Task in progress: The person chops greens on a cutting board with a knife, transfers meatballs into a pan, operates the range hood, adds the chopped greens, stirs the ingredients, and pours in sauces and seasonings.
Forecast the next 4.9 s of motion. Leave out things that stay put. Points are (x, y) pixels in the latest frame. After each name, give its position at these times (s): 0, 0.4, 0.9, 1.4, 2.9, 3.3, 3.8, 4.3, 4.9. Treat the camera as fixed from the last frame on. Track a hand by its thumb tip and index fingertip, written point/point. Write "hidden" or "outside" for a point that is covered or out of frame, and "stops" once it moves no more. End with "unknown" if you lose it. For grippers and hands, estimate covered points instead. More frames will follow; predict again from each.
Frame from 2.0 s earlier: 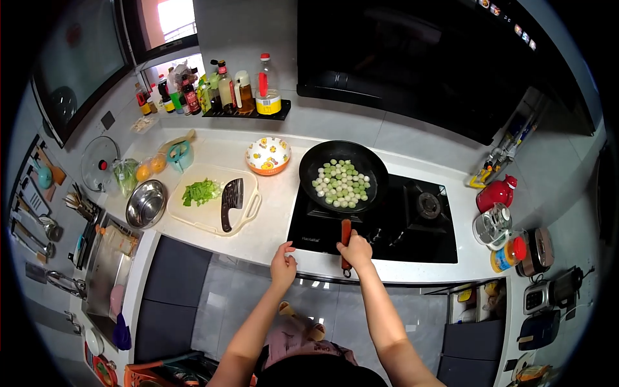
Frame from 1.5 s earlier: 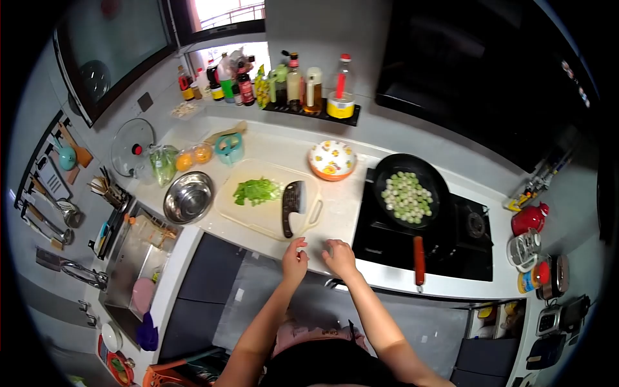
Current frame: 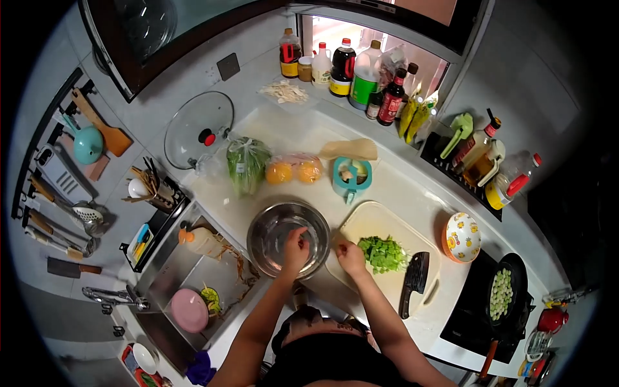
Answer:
left hand: (306, 240)/(307, 228) (362, 239)/(367, 231) (522, 310)/(532, 303) unknown
right hand: (338, 250)/(339, 243) (368, 250)/(371, 243) (529, 312)/(541, 301) unknown

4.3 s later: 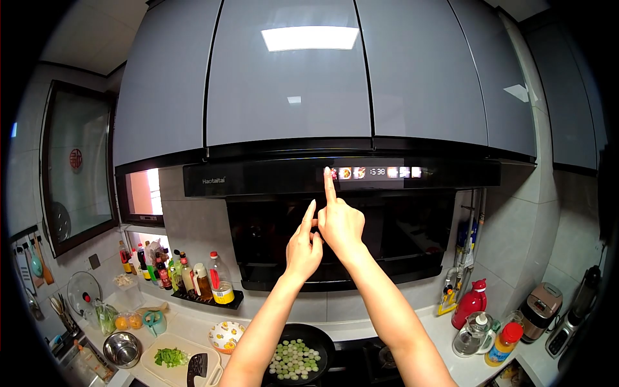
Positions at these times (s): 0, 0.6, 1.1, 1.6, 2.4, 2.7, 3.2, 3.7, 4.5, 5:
left hand: (316, 235)/(312, 203) (316, 245)/(312, 213) (313, 284)/(311, 257) (252, 367)/(251, 351) outside outside outside outside/(99, 381) unknown
right hand: (327, 210)/(331, 171) (324, 226)/(331, 190) (318, 272)/(322, 241) (309, 366)/(314, 353) outside outside outside outside unknown

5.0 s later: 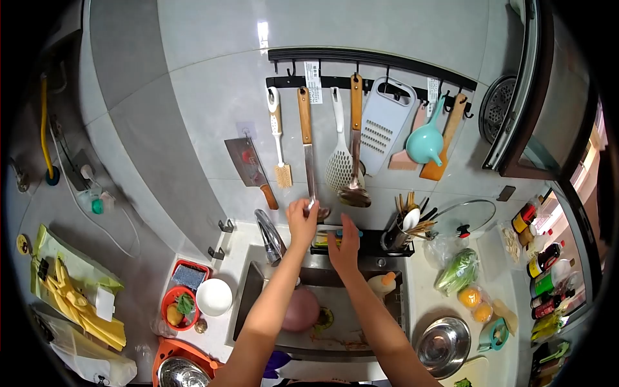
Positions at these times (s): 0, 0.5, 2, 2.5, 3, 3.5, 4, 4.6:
steel ladle with wooden handle: (309, 160) (307, 166) hidden outside stops
left hand: (317, 205)/(310, 205) (315, 226)/(310, 224) outside unknown
right hand: (330, 234)/(340, 217) (314, 244)/(321, 221) outside outside unknown

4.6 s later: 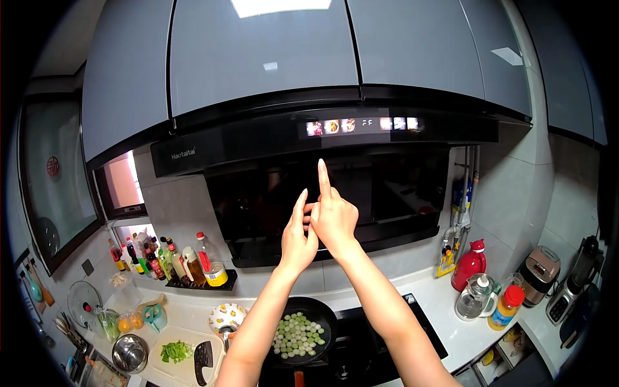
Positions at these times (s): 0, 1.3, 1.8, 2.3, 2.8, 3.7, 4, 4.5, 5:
black cleaver: (202, 359) (202, 359) (204, 359) (209, 353) (206, 359) (194, 358) (194, 357) (200, 352) (278, 340)
pile of chopped greens: (176, 352) (176, 352) (176, 352) (172, 350) (175, 351) (184, 349) (184, 347) (190, 338) (269, 322)
left hand: (315, 225)/(304, 191) (204, 369)/(205, 364) (178, 364)/(177, 357) (182, 347)/(182, 341) (185, 357)/(189, 349) (183, 358)/(179, 339) (183, 356)/(179, 339) (186, 348)/(185, 330) (263, 338)/(267, 315)
right hand: (314, 206)/(326, 162) (216, 371)/(220, 372) (196, 377)/(204, 371) (200, 364)/(207, 359) (202, 365)/(202, 369) (187, 365)/(188, 366) (186, 364)/(187, 366) (190, 359)/(189, 361) (265, 348)/(264, 352)

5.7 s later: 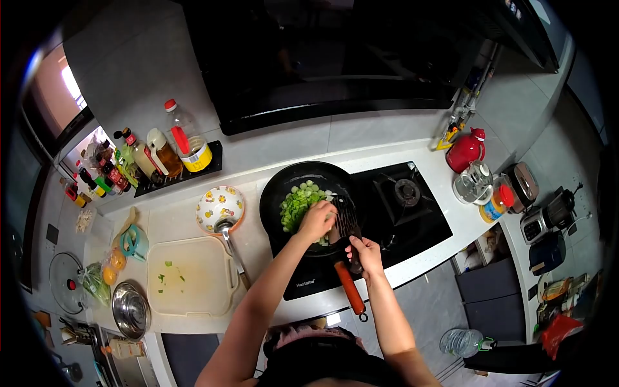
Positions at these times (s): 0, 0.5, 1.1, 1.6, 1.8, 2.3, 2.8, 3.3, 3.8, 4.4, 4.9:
black cleaver: (346, 226) (345, 231) (316, 230) (206, 269) (197, 273) (192, 272) (192, 278) (192, 285) (213, 265) (317, 229) (210, 262)
left hand: (335, 218)/(335, 212) (317, 209)/(316, 206) (278, 228)/(279, 223) (173, 279)/(172, 273) (165, 266)/(164, 259) (159, 277)/(159, 269) (159, 293)/(155, 285) (189, 293)/(183, 284) (206, 266)/(201, 253) (305, 217)/(305, 211) (177, 279)/(172, 270)
right hand: (352, 237)/(350, 244) (357, 245)/(356, 253) (319, 249)/(319, 257) (213, 282)/(215, 288) (204, 286)/(206, 290) (199, 285)/(201, 290) (200, 291)/(202, 295) (200, 297)/(202, 301) (217, 284)/(218, 290) (318, 249)/(316, 257) (217, 272)/(221, 278)

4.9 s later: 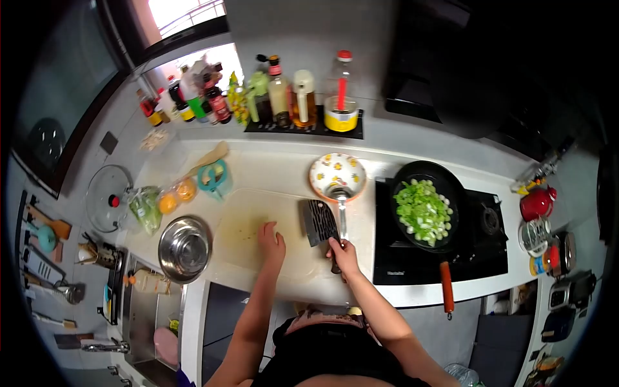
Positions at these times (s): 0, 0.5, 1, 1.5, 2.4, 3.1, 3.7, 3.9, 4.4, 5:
steel ladle with wooden handle: (342, 222) (342, 222) (354, 222) (440, 236) (463, 248) (448, 211) (450, 223) (456, 239) (451, 248) (459, 202)
black cleaver: (321, 226) (291, 233) stops
left hand: (277, 233)/(275, 222) (264, 248)/(266, 240) (307, 241)/(312, 235) (367, 243)/(374, 236) (403, 244)/(411, 238) (375, 256)/(384, 247) (391, 258)/(400, 252) (401, 256)/(409, 251) (403, 250)/(410, 247) (372, 257)/(380, 251)
right hand: (330, 238)/(330, 246) (322, 252)/(325, 242) (355, 267)/(362, 260) (450, 277)/(453, 271) (475, 281)/(479, 275) (462, 241)/(464, 239) (462, 255)/(464, 253) (470, 271)/(472, 267) (471, 278)/(473, 273) (463, 230)/(465, 229)

